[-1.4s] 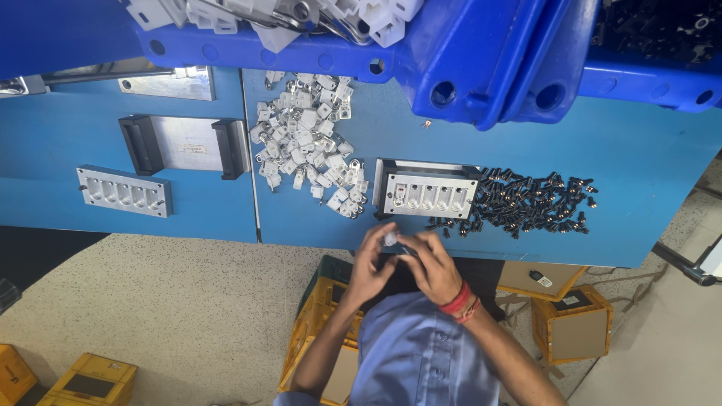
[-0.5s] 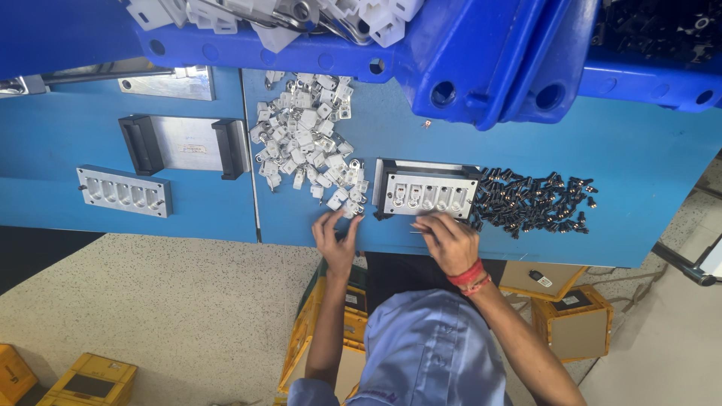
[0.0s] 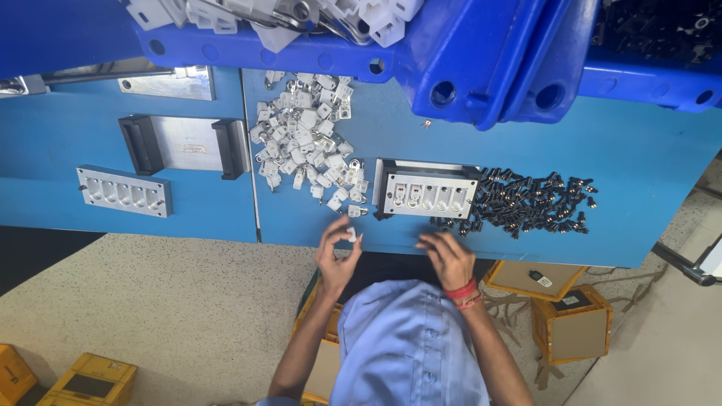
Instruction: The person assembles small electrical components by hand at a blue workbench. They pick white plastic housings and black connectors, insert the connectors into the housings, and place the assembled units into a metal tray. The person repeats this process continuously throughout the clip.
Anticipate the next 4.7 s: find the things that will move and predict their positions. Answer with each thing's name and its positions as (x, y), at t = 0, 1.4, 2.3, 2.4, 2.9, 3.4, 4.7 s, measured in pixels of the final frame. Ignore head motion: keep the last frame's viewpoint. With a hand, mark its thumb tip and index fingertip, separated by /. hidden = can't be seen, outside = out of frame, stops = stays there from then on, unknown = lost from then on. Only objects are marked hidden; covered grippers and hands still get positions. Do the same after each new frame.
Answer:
white plastic housing: (352, 235) (384, 258) (431, 196) stops
white plastic housing: (355, 211) (355, 211) (357, 211) (357, 213) (394, 242) (386, 244) (447, 197)
left hand: (359, 237)/(351, 231) (392, 263)/(394, 244) (365, 218)/(352, 206) (362, 220)/(352, 208) (389, 246)/(398, 230) (385, 251)/(393, 232) (365, 206)/(344, 190)
right hand: (420, 247)/(421, 237) (409, 286)/(402, 276) (434, 231)/(441, 220) (430, 233)/(437, 222) (412, 260)/(407, 249) (416, 263)/(411, 255) (443, 210)/(456, 191)

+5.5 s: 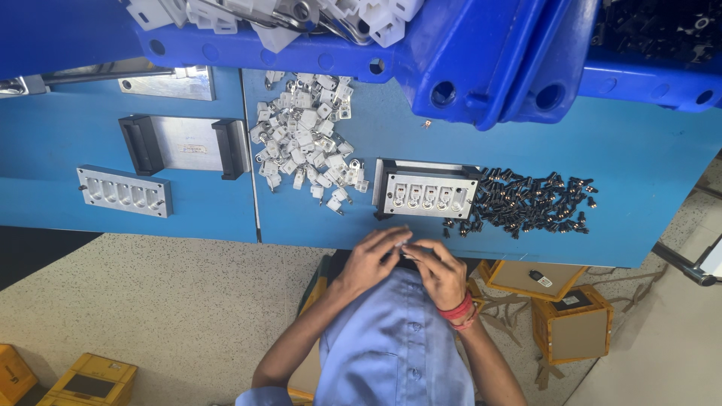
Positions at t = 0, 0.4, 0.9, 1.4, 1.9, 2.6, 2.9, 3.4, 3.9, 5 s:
five-slot metal tray: (429, 196) (429, 196) (429, 196) (429, 196) (429, 196) (429, 204) (307, 198) (168, 153) stops
five-slot metal tray: (124, 192) (124, 192) (124, 192) (124, 192) (124, 192) (124, 192) (124, 192) (124, 192) (155, 209) (429, 196)
white plastic housing: (415, 195) (415, 195) (415, 195) (415, 195) (415, 195) (413, 201) (320, 182) (157, 150) stops
white plastic housing: (430, 196) (430, 196) (430, 196) (430, 196) (430, 196) (429, 203) (334, 184) (173, 151) stops
white plastic housing: (446, 197) (446, 197) (446, 197) (446, 197) (446, 197) (445, 206) (348, 186) (190, 152) stops
white plastic housing: (403, 245) (396, 242) (405, 245) (435, 244) (448, 231) (462, 209) (364, 187) (205, 152) stops
left hand: (397, 250)/(407, 232) (396, 248)/(405, 230) (406, 254)/(416, 232) (437, 261)/(444, 223) (431, 246)/(442, 212) (424, 222)/(425, 212) (304, 214)/(291, 196) (172, 189)/(166, 172) (190, 229)/(173, 193) (382, 191)/(367, 164)
right hand: (413, 257)/(410, 248) (425, 257)/(421, 248) (428, 282)/(423, 278) (468, 246)/(456, 240) (446, 240)/(453, 219) (455, 220)/(476, 191) (464, 246)/(479, 220) (457, 240)/(466, 220) (481, 250)/(488, 232) (441, 246)/(448, 238)

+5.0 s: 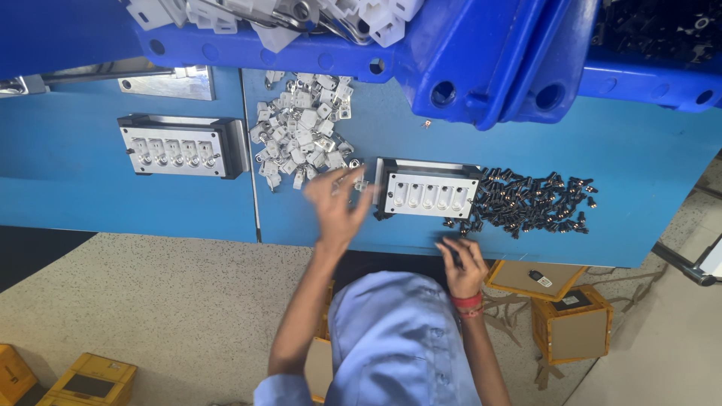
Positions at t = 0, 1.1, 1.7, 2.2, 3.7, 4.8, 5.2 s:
white plastic housing: hidden (404, 249) (404, 248) (401, 194) stops
white plastic housing: hidden (363, 192) (363, 192) hidden (360, 192) (398, 251) (413, 242)
thin black hand tool: hidden (425, 250) (414, 258) (457, 258) (446, 260) (410, 259) hidden
left hand: (381, 192)/(366, 164) (408, 256)/(416, 243) (399, 250)/(413, 234) (409, 206)/(402, 185) (363, 204)/(364, 195) (400, 261)/(408, 244) (402, 270)/(399, 231)
right hand: (440, 247)/(447, 238) (425, 260)/(427, 252) (419, 287)/(422, 281) (461, 275)/(466, 270) (428, 253)/(431, 246) (411, 287)/(409, 277) (409, 249)/(417, 231)

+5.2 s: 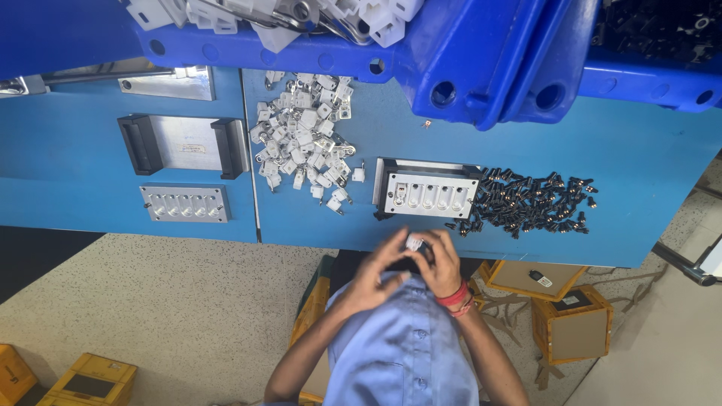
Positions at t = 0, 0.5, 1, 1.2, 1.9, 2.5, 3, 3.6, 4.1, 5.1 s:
white plastic housing: (414, 242) (416, 195) stops
white plastic housing: (334, 204) (332, 206) (358, 225) (397, 249) (398, 251) (395, 246) (425, 216) (431, 196) stops
white plastic housing: (341, 195) (341, 195) (341, 195) (341, 195) (341, 195) (341, 195) (341, 195) (334, 203) (402, 248) (404, 254)
thin black hand tool: hidden hidden hidden hidden (427, 252) hidden hidden hidden hidden (420, 266)
left hand: (403, 270)/(399, 231) (338, 216)/(329, 201) (362, 231)/(362, 223) (397, 257)/(403, 244) (402, 258)/(406, 241) (406, 270)/(408, 237) (375, 249)/(377, 211) (343, 212)/(336, 210) (403, 258)/(409, 239) (408, 263)/(415, 245)
right hand: (410, 249)/(418, 231) (420, 212)/(428, 190) (449, 232)/(454, 223) (441, 253)/(443, 247) (426, 273)/(423, 267) (418, 278)/(415, 265) (418, 226)/(427, 206) (473, 233)/(472, 225) (446, 237)/(449, 230) (419, 292)/(418, 283)

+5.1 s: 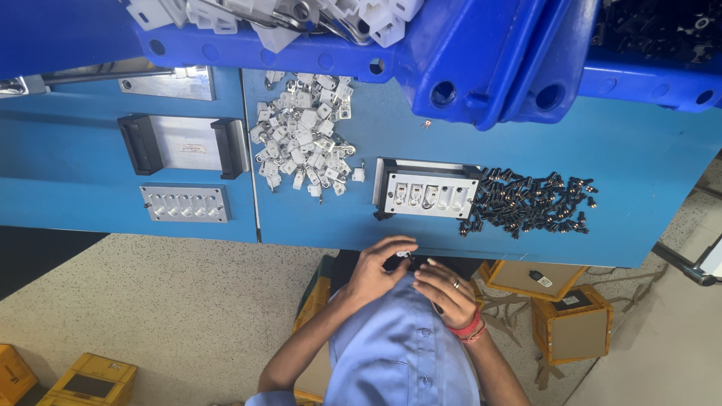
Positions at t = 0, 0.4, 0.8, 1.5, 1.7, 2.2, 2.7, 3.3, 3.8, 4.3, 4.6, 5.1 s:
white plastic housing: (404, 254) (429, 253) (447, 198) (447, 198) (447, 198) (447, 198) (447, 198) (447, 198) (447, 198) (447, 198) (447, 198) (446, 210)
white plastic housing: (359, 175) (359, 175) (359, 177) (396, 246) (402, 248) (411, 248) (413, 255) (409, 257) (414, 247) (466, 210) (462, 199) (463, 211)
thin black hand tool: (420, 266) hidden hidden hidden hidden hidden hidden (429, 274) hidden hidden hidden (481, 221)
left hand: (408, 263)/(415, 245) (412, 271)/(422, 233) (357, 192)/(366, 170) (403, 253)/(394, 242) (412, 256)/(407, 239) (417, 258)/(418, 240) (414, 262)/(421, 241) (412, 265)/(421, 246) (416, 264)/(428, 239) (436, 240)/(443, 227) (429, 227)/(431, 215) (428, 225)/(426, 211)
right hand: (419, 293)/(418, 284) (426, 259)/(438, 241) (449, 213)/(465, 193) (470, 220)/(476, 214) (469, 221)/(479, 213) (472, 228)/(473, 221) (430, 254)/(429, 247) (424, 292)/(426, 286) (439, 281)/(438, 270) (458, 219)/(469, 199) (461, 209)/(474, 187) (452, 224)/(474, 198)

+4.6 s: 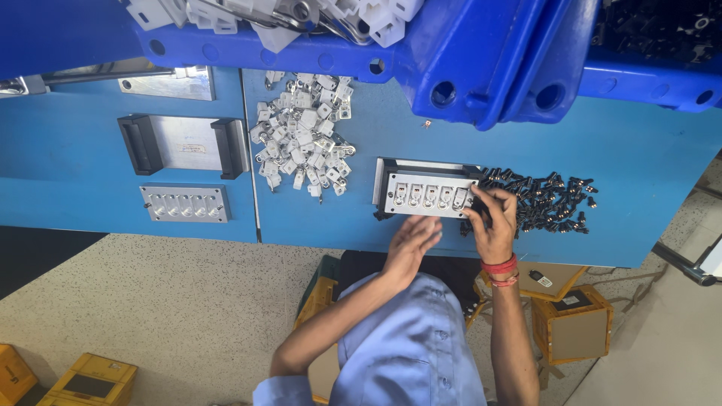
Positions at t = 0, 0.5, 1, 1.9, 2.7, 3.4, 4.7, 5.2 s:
five-slot metal tray: (430, 196) (428, 208) (201, 179) (181, 161) stops
five-slot metal tray: (185, 204) (185, 204) (185, 204) (185, 204) (421, 214) (430, 196) stops
white plastic housing: (402, 194) (394, 203) (165, 174) (149, 159) stops
white plastic housing: (416, 195) (411, 205) (183, 176) (166, 160) stops
white plastic housing: (431, 196) (428, 208) (201, 178) (182, 161) stops
white plastic housing: (447, 197) (445, 210) (219, 181) (197, 162) stops
white plastic housing: (461, 198) (462, 211) (237, 183) (213, 164) stops
pile of white plastic housings: (305, 138) (305, 138) (305, 138) (305, 138) (305, 138) (306, 138) (322, 144) (322, 144)
thin black hand tool: hidden (480, 221) (482, 247) (473, 248) (484, 257) (471, 249) (445, 252) (430, 261)
left hand: (429, 227)/(430, 215) (427, 225)/(425, 211) (213, 193)/(206, 177) (208, 204)/(198, 182) (410, 242)/(438, 191) (280, 143)/(261, 119) (332, 212)/(317, 206) (335, 217)/(325, 213)
right hand: (460, 209)/(473, 187) (452, 224)/(473, 198) (465, 241)/(476, 222) (459, 242)/(467, 227) (473, 250)/(477, 238) (455, 240)/(471, 232) (429, 247)/(431, 237) (413, 259)/(416, 250)

